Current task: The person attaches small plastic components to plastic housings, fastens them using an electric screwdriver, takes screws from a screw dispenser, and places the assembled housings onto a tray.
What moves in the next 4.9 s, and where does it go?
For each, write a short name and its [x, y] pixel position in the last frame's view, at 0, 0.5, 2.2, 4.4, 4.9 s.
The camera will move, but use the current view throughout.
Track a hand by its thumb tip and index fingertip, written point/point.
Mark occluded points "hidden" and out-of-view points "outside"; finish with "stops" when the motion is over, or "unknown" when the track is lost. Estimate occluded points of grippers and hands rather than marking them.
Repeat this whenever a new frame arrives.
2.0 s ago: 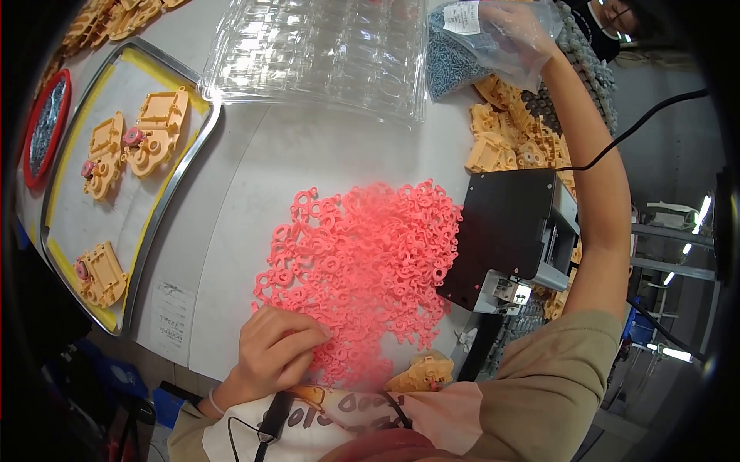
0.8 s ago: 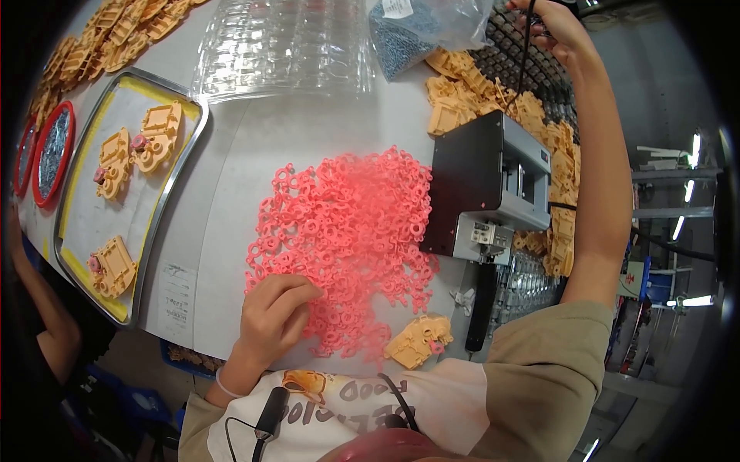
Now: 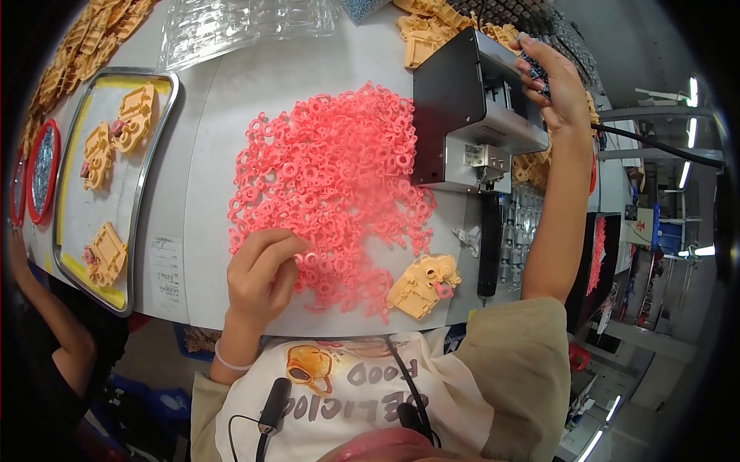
handful of small screws: [535, 73] [508, 84] hidden hidden hidden
left hand: [285, 257]/[301, 244] [285, 250]/[301, 239] [299, 253]/[314, 245] [298, 246]/[317, 231] [301, 246]/[320, 235]
right hand: [525, 40]/[511, 44] [487, 66]/[487, 76] [480, 80]/[484, 86] [536, 9]/[525, 51] [527, 98]/[526, 89]

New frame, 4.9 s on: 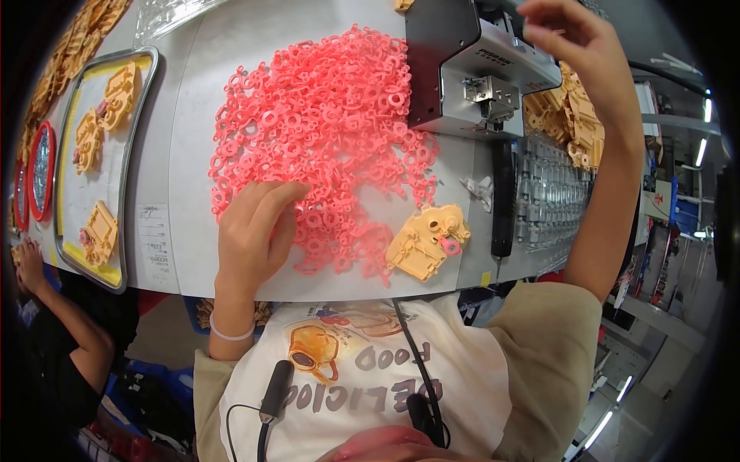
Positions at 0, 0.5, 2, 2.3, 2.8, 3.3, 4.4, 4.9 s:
left hand: [286, 202]/[302, 186] [288, 206]/[302, 190] [292, 212]/[309, 194] stops
right hand: [524, 25]/[523, 17] [508, 23]/[502, 15] [470, 85]/[464, 75] [465, 86]/[461, 78] [473, 84]/[469, 75] [483, 84]/[483, 77] [488, 81]/[487, 78] [484, 74]/[485, 63]

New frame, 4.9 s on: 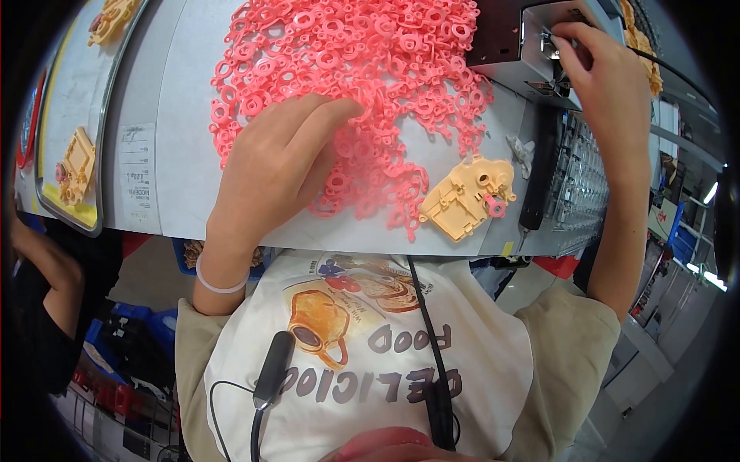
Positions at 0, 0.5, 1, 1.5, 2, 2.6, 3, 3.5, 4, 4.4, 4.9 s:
left hand: [318, 140]/[352, 110] [321, 140]/[352, 111] [321, 144]/[352, 113] [323, 146]/[348, 116] [328, 156]/[351, 122] [316, 150]/[353, 123] [327, 152]/[350, 118] [324, 149]/[351, 117] stops
right hand: [562, 38]/[562, 29] [564, 38]/[569, 34] [558, 45]/[558, 40] [549, 54]/[544, 59] [563, 53]/[563, 50] [564, 51]/[565, 41] [561, 59]/[566, 51] [563, 58]/[568, 53] [558, 56]/[560, 50] [559, 55]/[561, 45] [558, 51]/[563, 41]

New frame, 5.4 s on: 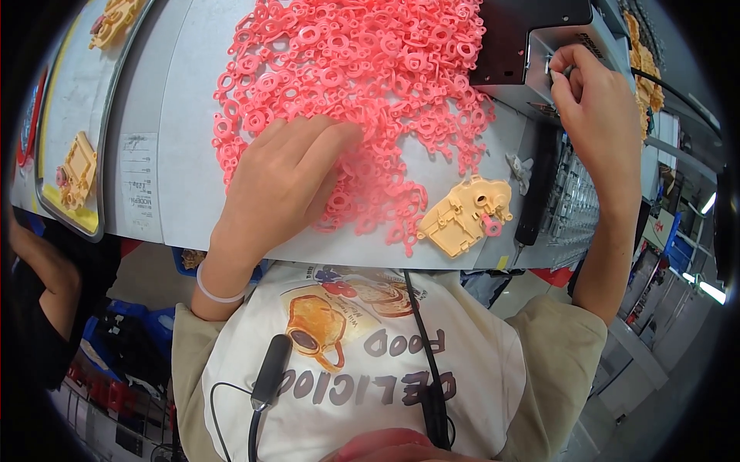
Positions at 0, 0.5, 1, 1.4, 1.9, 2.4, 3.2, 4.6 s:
black and grey screw dispenser: [538, 33] [538, 33] [538, 33] [538, 33] [548, 38] [548, 31] [549, 36] [547, 79]
left hand: [323, 165]/[350, 135] [324, 162]/[353, 133] [323, 161]/[352, 132] [323, 160]/[351, 130] [479, 99]/[477, 65] [521, 61]/[487, 47] [520, 42]/[510, 32] [518, 4]/outside
right hand: [562, 74]/[564, 68] [571, 83]/[576, 73] [562, 72]/[566, 63] [555, 68]/[560, 65] [552, 74]/[560, 71] [635, 27]/[638, 25] [620, 96]/[620, 93] [521, 130]/[519, 120]

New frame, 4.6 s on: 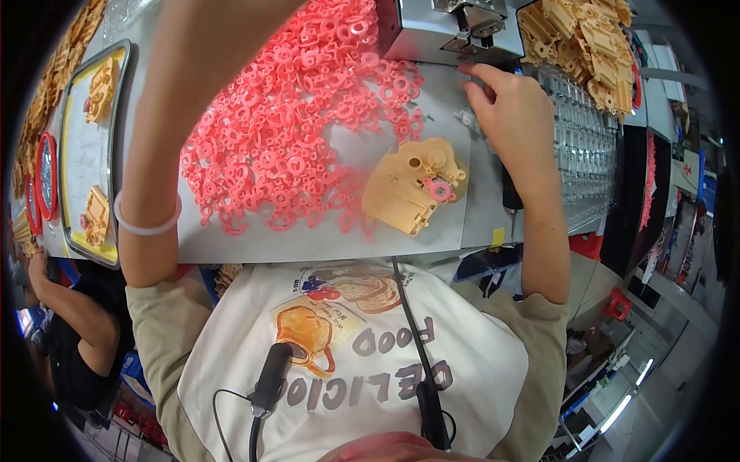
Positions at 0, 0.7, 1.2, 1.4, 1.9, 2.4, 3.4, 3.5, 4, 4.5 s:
small metal screw: hidden [431, 122] [429, 115] [483, 98] hidden hidden hidden hidden hidden hidden
left hand: outside [370, 155]/[408, 113] [355, 154]/[389, 114] [356, 153]/[386, 112] [360, 148]/[386, 113] stops
right hand: [471, 85]/[468, 76] [438, 118]/[443, 111] [439, 111]/[439, 98] [487, 92]/[488, 74] outside [439, 120]/[440, 101] outside [521, 31]/[526, 20] [472, 91]/[466, 77] [465, 91]/[472, 84]

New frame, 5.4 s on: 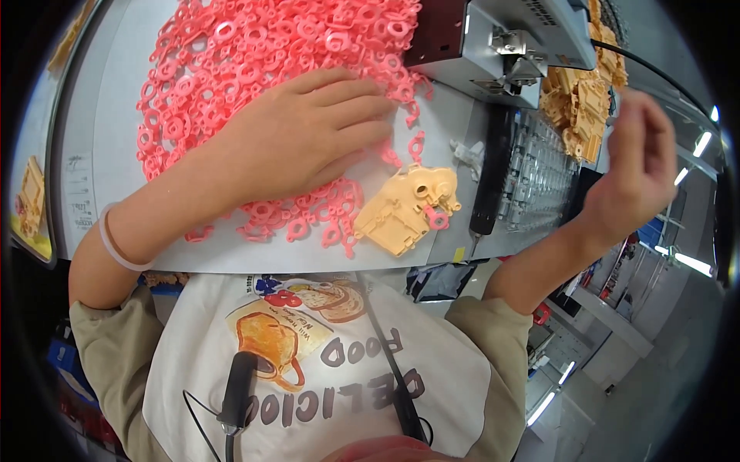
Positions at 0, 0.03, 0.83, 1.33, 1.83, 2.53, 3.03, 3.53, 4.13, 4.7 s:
right hand: [616, 81]/[619, 75] [578, 90]/[582, 83] [445, 103]/[446, 92] [437, 102]/[443, 98] [650, 52]/[653, 43] [578, 111]/[587, 92] [542, 162]/[553, 146] unknown

